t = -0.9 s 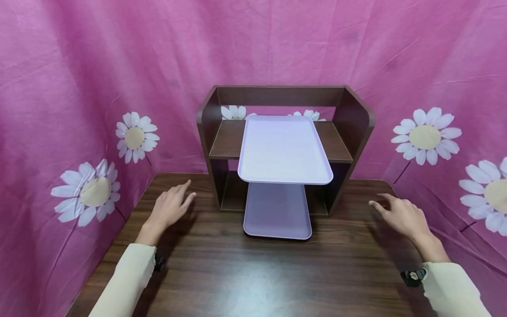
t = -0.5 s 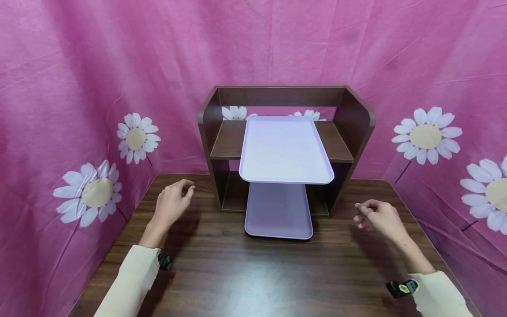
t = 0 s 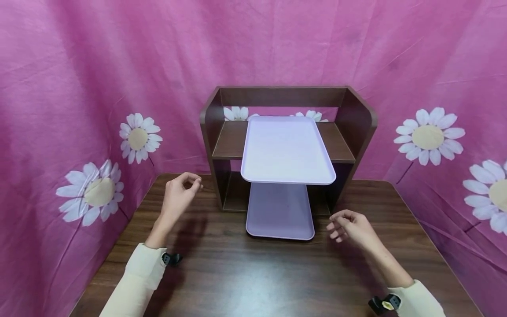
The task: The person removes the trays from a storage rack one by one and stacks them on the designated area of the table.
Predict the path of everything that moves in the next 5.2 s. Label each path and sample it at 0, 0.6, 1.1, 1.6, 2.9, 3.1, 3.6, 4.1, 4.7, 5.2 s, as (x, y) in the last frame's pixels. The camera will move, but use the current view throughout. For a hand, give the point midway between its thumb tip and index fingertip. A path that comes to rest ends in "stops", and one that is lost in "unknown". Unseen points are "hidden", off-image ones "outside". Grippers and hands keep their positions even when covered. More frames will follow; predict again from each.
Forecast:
lavender plastic tray: (279, 203) (279, 203) (279, 203) (280, 203) (290, 204) (289, 205) (290, 208) (288, 214) (288, 225) (286, 241)
left hand: (202, 182) (211, 170) (213, 157) (216, 151) stops
right hand: (339, 222) (311, 240) (295, 246) (296, 239) (318, 234) (321, 233) (330, 225) (340, 220) (346, 222) (341, 234)

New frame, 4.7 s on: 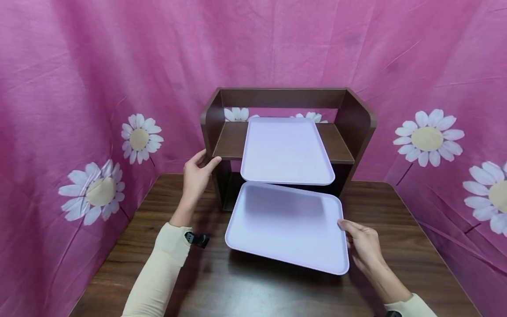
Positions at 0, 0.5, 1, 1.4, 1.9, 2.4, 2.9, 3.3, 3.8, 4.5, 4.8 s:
lavender plastic tray: (288, 225) (285, 241) (282, 250) (280, 255) stops
right hand: (345, 223) (340, 234) (335, 242) (332, 246) (332, 249) (332, 248) (333, 249) (342, 233) (343, 208) (320, 195) (310, 195)

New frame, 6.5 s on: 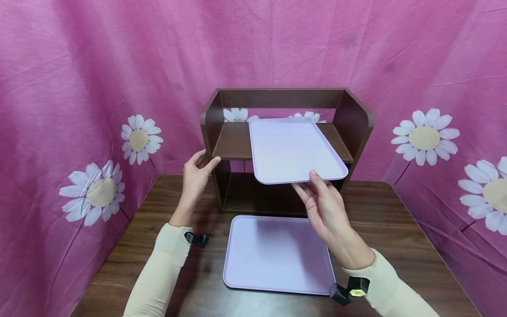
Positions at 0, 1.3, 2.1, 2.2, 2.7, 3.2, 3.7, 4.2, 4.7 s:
lavender plastic tray: (292, 148) (291, 148) (287, 151) (287, 153) (288, 159) (292, 168) (298, 174) (300, 187) (299, 203)
right hand: (317, 169) (330, 173) (343, 166) (345, 165) (358, 168) (369, 169) (373, 170) (376, 181) (371, 192)

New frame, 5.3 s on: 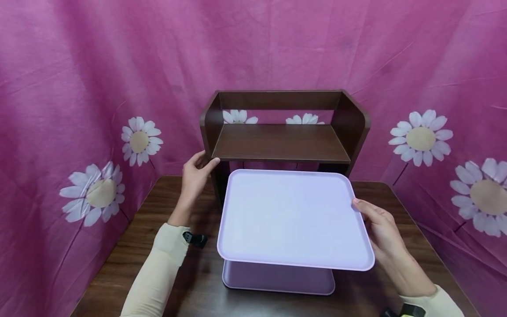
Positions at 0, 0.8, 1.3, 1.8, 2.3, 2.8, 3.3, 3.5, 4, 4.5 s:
lavender plastic tray: (292, 217) (287, 232) (284, 240) (282, 246) (281, 248) (279, 248) (279, 249) stops
right hand: (361, 206) (349, 221) (344, 229) (339, 234) (335, 237) (333, 237) (328, 239) (329, 240) stops

